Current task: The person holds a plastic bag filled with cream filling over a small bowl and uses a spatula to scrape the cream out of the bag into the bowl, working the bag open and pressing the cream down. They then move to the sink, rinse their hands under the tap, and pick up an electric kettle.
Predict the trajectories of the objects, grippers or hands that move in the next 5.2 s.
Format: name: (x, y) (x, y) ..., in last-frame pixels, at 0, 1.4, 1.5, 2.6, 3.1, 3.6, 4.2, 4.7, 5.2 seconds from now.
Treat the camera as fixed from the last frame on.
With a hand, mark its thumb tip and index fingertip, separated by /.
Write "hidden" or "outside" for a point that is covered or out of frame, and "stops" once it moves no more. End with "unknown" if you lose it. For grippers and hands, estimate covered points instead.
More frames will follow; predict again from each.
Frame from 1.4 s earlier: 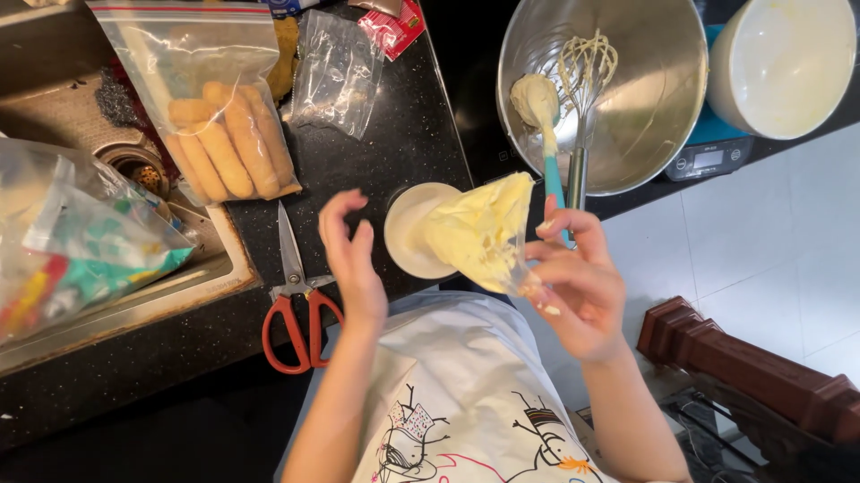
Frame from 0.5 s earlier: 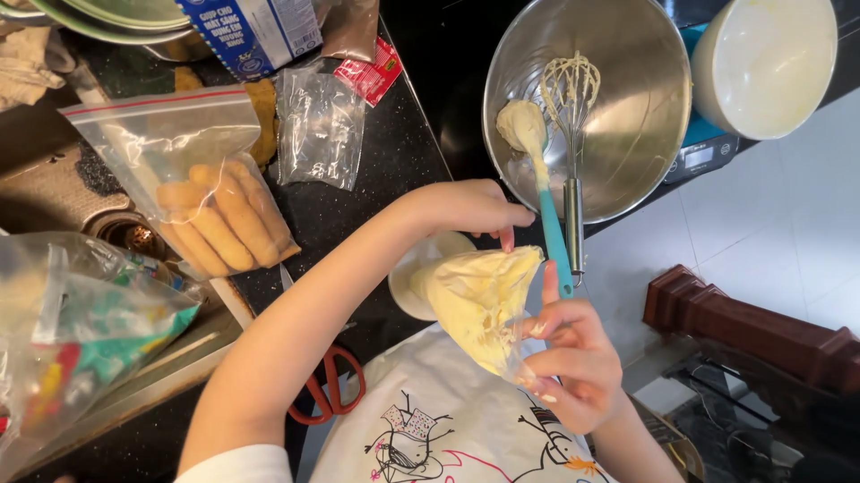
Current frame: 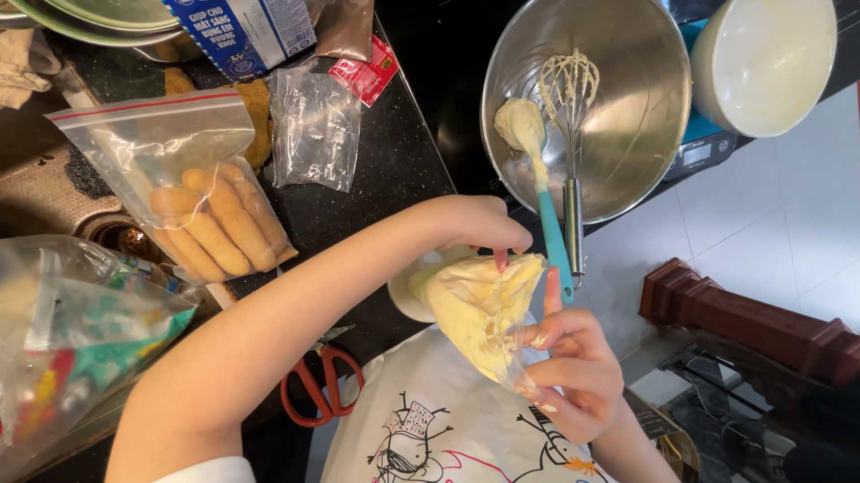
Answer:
clear piping bag of cream: (477, 306) (478, 301) (478, 295) (476, 265) (459, 262) (454, 255) (465, 278) (465, 292) (462, 282)
left hand: (518, 251)/(501, 262) (507, 246)/(497, 237) (498, 232)/(490, 224) (363, 257)/(369, 255) (351, 254)/(345, 248) (351, 244)/(362, 223) (439, 219)/(459, 206) (459, 231)/(460, 225) (388, 251)/(394, 244)
right hand: (534, 384)/(526, 384) (540, 388)/(534, 388) (547, 384)/(540, 382) (593, 256)/(595, 261) (568, 251)/(565, 255) (530, 291)/(530, 293) (527, 326)/(534, 327) (535, 345)/(537, 345) (579, 293)/(575, 298)

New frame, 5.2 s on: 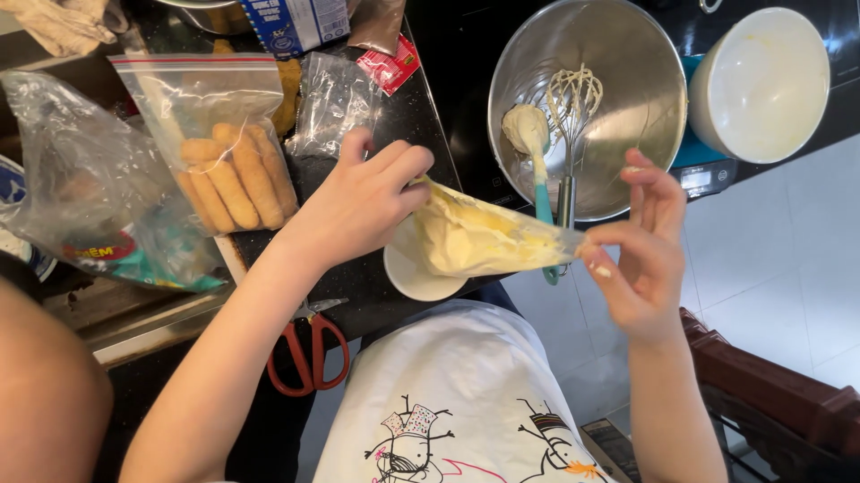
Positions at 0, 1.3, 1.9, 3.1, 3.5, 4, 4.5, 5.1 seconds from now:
clear piping bag of cream: (477, 237) (446, 227) (452, 214) (461, 223) (461, 228) (455, 245) stops
left hand: (409, 205)/(415, 198) (346, 238)/(356, 226) (385, 184)/(395, 158) (433, 195)/(436, 176) (385, 234)/(385, 216) (385, 270)/(383, 250) (389, 284)/(389, 269) (369, 285)/(368, 275)
right hand: (587, 253)/(583, 258) (542, 218)/(538, 222) (512, 248)/(515, 250) (534, 257)/(534, 258) (565, 233)/(564, 236) (551, 249)/(549, 256) (544, 266)/(544, 265) (560, 250)/(558, 251)

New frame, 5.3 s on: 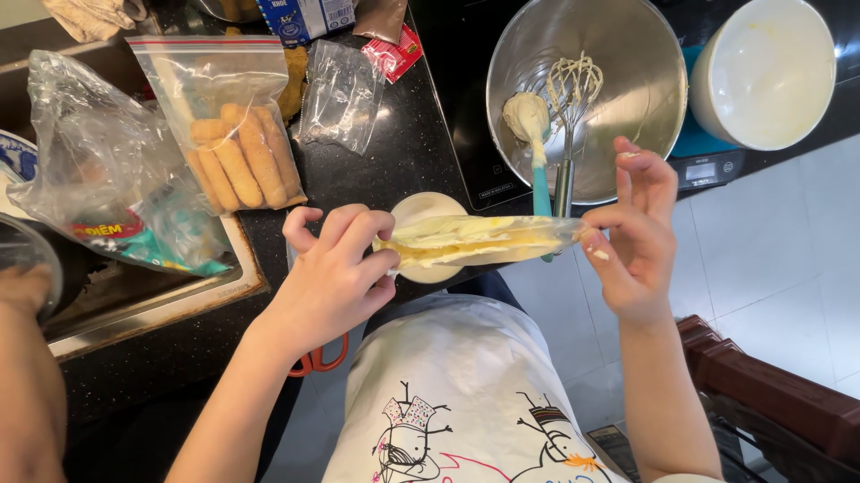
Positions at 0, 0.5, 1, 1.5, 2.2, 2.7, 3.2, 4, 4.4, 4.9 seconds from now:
clear piping bag of cream: (473, 240) (476, 231) (477, 225) (469, 232) (465, 258) (471, 259) (483, 270) (484, 214) (487, 208) (487, 253)
left hand: (384, 280)/(386, 269) (381, 272)/(382, 263) (382, 265)/(386, 252) (386, 266)/(390, 251) (406, 286)/(417, 286) (403, 283)/(415, 276) (409, 295)/(418, 286) (422, 218)/(422, 208) (423, 202)/(423, 189) (407, 267)/(413, 245)
right hand: (587, 236)/(582, 243) (581, 224)/(580, 230) (602, 221)/(600, 228) (567, 253)/(564, 251) (493, 280)/(506, 261) (506, 234)/(521, 236) (516, 232)/(527, 236) (516, 179)/(530, 181) (513, 179)/(527, 181) (517, 230)/(521, 222)

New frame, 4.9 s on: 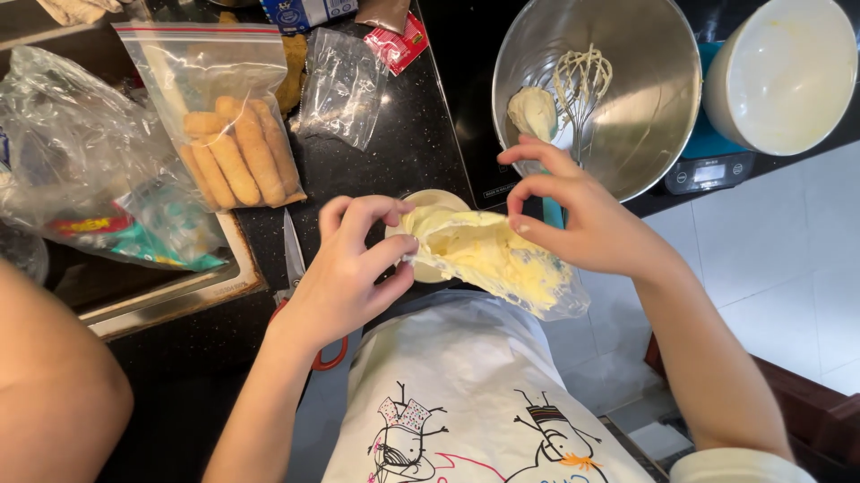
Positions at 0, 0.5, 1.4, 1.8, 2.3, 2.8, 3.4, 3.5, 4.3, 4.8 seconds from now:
clear piping bag of cream: (486, 255) (485, 262) (479, 236) (474, 216) (478, 213) (474, 210) (475, 216) (475, 216) (490, 215) (502, 246)
left hand: (405, 269)/(411, 247) (406, 270)/(409, 260) (421, 236)/(425, 212) (425, 223)/(423, 204) (428, 216)/(426, 202) (437, 211)/(431, 199) (420, 228)/(418, 180) (407, 230)/(400, 169) (419, 234)/(384, 181) (369, 234)/(362, 194)
right hand: (517, 232)/(521, 223) (517, 338)/(530, 266) (457, 248)/(479, 147) (454, 213)/(462, 139) (438, 242)/(438, 190) (444, 225)/(440, 170) (437, 233)/(446, 196) (437, 233)/(446, 200) (461, 225)/(470, 194) (476, 249)/(492, 224)

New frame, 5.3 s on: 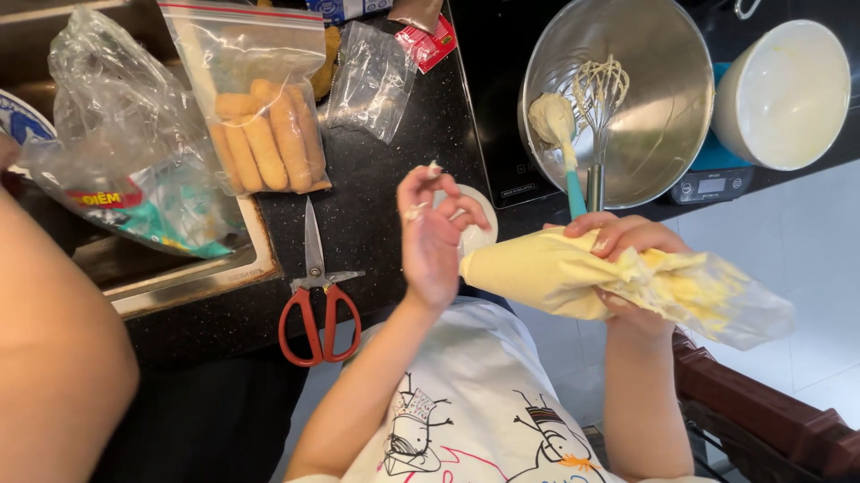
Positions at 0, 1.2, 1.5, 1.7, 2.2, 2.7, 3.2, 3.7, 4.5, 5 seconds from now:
clear piping bag of cream: (598, 275) (619, 269) (611, 269) (610, 270) (602, 273) (599, 265) (575, 266) (559, 268) (554, 270) (552, 270)
left hand: (423, 211)/(434, 169) (371, 210)/(385, 190) (363, 211)/(372, 187) (365, 211)/(374, 186) (446, 225)/(439, 170) (391, 208)/(391, 158) (451, 207)/(459, 180) (443, 207)/(457, 189) (449, 213)/(460, 192) (447, 213)/(458, 191)
right hand: (602, 295)/(612, 259) (618, 279)/(646, 255) (607, 277)/(636, 255) (603, 275)/(633, 255) (597, 281)/(626, 253) (602, 272)/(626, 243) (577, 275)/(607, 255) (541, 279)/(563, 212) (537, 283)/(557, 249) (534, 284)/(556, 252)

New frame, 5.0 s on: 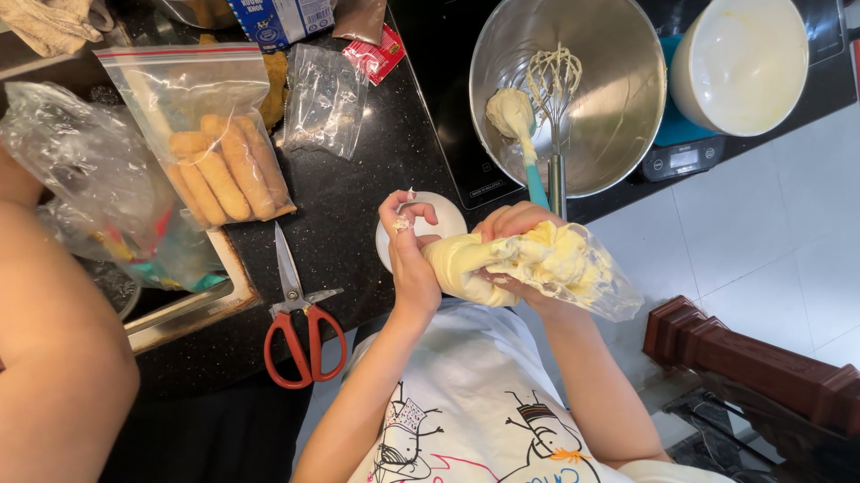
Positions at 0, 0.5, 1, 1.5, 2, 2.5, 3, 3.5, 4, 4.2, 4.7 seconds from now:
clear piping bag of cream: (508, 262) (506, 263) (543, 244) (560, 245) (549, 248) (479, 258) (472, 248) (477, 240) stops
left hand: (401, 220)/(414, 197) (397, 220)/(410, 200) (333, 218)/(361, 182) (422, 208)/(416, 195) (399, 212)/(378, 208) (372, 228)/(360, 201) (416, 246)/(376, 181) (409, 219)/(419, 156) (424, 217)/(436, 153) (414, 205)/(416, 156) (422, 218)/(406, 179)
right hand: (485, 278)/(503, 244) (482, 281)/(501, 244) (539, 246)/(557, 200) (576, 238)/(590, 197) (564, 245)/(580, 199) (467, 255)/(490, 224) (455, 243)/(474, 201) (445, 246)/(464, 190) (447, 237)/(472, 186) (448, 243)/(459, 194) (465, 293)/(497, 208)

